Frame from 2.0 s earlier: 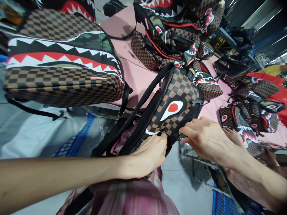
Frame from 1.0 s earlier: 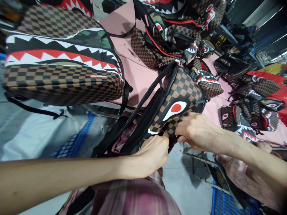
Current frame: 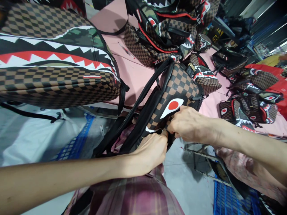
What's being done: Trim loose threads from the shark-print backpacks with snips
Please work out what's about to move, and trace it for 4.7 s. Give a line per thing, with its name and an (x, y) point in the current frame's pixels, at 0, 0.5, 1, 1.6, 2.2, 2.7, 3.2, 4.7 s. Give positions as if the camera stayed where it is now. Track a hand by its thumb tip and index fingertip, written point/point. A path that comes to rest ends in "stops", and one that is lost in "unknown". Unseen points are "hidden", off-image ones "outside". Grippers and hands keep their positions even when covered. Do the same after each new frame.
checkered shark-print backpack: (160, 112) (160, 108) (168, 112) (144, 116) (153, 114) (156, 116) (156, 108) (167, 97)
black thread snips: hidden hidden hidden (143, 157) (138, 188) (140, 188) (161, 144) (222, 102)
left hand: (161, 145)/(164, 146) (162, 138)/(164, 144) (172, 147)/(178, 144) (120, 145)/(132, 146) (123, 144)/(134, 145) (138, 155)/(136, 155) (140, 130)/(143, 138) unknown
right hand: (174, 129)/(172, 131) (179, 129)/(178, 133) (186, 134)/(185, 139) (153, 150)/(140, 143) (141, 168)/(135, 166) (140, 169)/(135, 163) (161, 139)/(151, 136) (214, 96)/(206, 89)

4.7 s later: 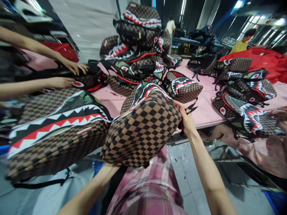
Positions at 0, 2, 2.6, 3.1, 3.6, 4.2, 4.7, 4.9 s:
checkered shark-print backpack: (143, 124) (151, 139) (154, 103) (153, 101) (159, 104) stops
black thread snips: (191, 109) (186, 116) (214, 96) (208, 90) (205, 101) (188, 94) (186, 92) (186, 91)
right hand: (181, 107)/(174, 103) (179, 116)/(176, 116) (196, 89)/(191, 86) (191, 88)/(183, 90) (196, 102)/(199, 92) (194, 97)/(191, 95) (189, 92)/(187, 92) (190, 92)/(188, 92)

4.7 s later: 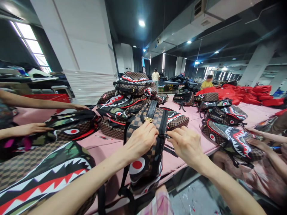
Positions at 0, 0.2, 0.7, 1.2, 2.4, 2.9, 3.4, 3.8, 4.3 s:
checkered shark-print backpack: (146, 152) (146, 152) (146, 154) (146, 153) (145, 150) (143, 154) (144, 152) (146, 156) (158, 146)
black thread snips: (167, 136) (167, 136) (167, 135) (168, 136) (164, 133) (153, 133) (170, 127) (190, 120) (178, 137)
left hand: (156, 134)/(156, 136) (156, 134)/(156, 137) (157, 133)/(156, 136) (154, 131)/(153, 137) (145, 129)/(142, 126) (141, 125)/(138, 129) (129, 110)/(118, 115) (170, 109)/(161, 115) (146, 101)/(146, 101)
right hand: (169, 137)/(168, 136) (170, 137)/(169, 136) (169, 137)/(168, 135) (170, 136)/(169, 135) (167, 135)/(166, 132) (154, 133)/(152, 131) (164, 129)/(162, 124) (190, 124)/(189, 119) (170, 138)/(170, 132)

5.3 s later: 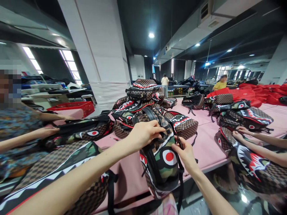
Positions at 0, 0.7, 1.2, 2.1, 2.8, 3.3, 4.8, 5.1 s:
checkered shark-print backpack: (161, 152) (160, 153) (158, 155) (154, 154) (155, 162) (145, 164) (140, 180) (142, 177)
black thread snips: (179, 142) (178, 133) (170, 128) (170, 125) (172, 112) (186, 132) (163, 124) (165, 123)
left hand: (160, 134)/(164, 132) (154, 124)/(155, 130) (156, 125)/(156, 131) (149, 111)/(154, 113) (153, 114)/(156, 123) (150, 112)/(153, 111) (162, 153)/(163, 140) (163, 181)/(155, 172)
right hand: (172, 143)/(173, 136) (176, 136)/(177, 130) (166, 130)/(166, 130) (163, 126)/(168, 121) (172, 113)/(171, 114) (179, 128)/(181, 133) (160, 129)/(158, 127) (158, 125)/(165, 131)

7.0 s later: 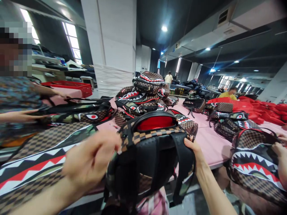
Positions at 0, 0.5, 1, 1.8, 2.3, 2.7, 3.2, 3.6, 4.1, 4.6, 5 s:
checkered shark-print backpack: (152, 158) (164, 153) (148, 179) (142, 186) (142, 186) (142, 186) (142, 185) (142, 183) (139, 185) (136, 185) (137, 185)
black thread snips: (191, 137) (208, 155) (164, 148) (147, 175) outside (167, 201) (175, 170) (158, 181) (145, 167) (140, 169) (141, 169)
right hand: (185, 140)/(179, 136) (197, 165)/(187, 157) (160, 146)/(161, 149) (146, 175)/(146, 174) outside (167, 202)/(164, 194) (175, 166)/(174, 165) (156, 184)/(157, 176) (144, 169)/(143, 166) (140, 171)/(139, 169) (141, 172)/(139, 169)

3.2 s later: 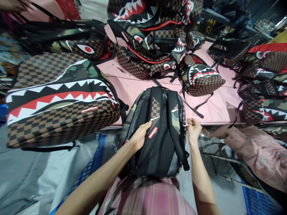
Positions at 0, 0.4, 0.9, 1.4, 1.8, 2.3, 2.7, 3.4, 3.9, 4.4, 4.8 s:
checkered shark-print backpack: (155, 133) (155, 131) (153, 133) (149, 133) (150, 134) (149, 134) (151, 137) stops
black thread snips: (187, 125) (171, 132) (159, 120) (153, 121) (154, 121) (159, 130) (159, 141) (157, 137) (162, 135) (167, 130) (168, 133)
left hand: (153, 123)/(158, 123) (153, 121)/(158, 123) (147, 116)/(147, 124) (147, 116)/(148, 123) (147, 116)/(149, 123) (151, 117)/(152, 125) (154, 119)/(154, 126) (155, 120)/(152, 128) (154, 119)/(153, 127) stops
right hand: (189, 122)/(187, 121) (169, 134)/(170, 128) (157, 121)/(156, 118) (153, 122)/(152, 120) (154, 123)/(152, 120) (156, 128)/(154, 125) (159, 141)/(156, 144) (162, 137)/(156, 137) (162, 133)/(157, 131) (160, 131)/(160, 134) (162, 131)/(160, 133)

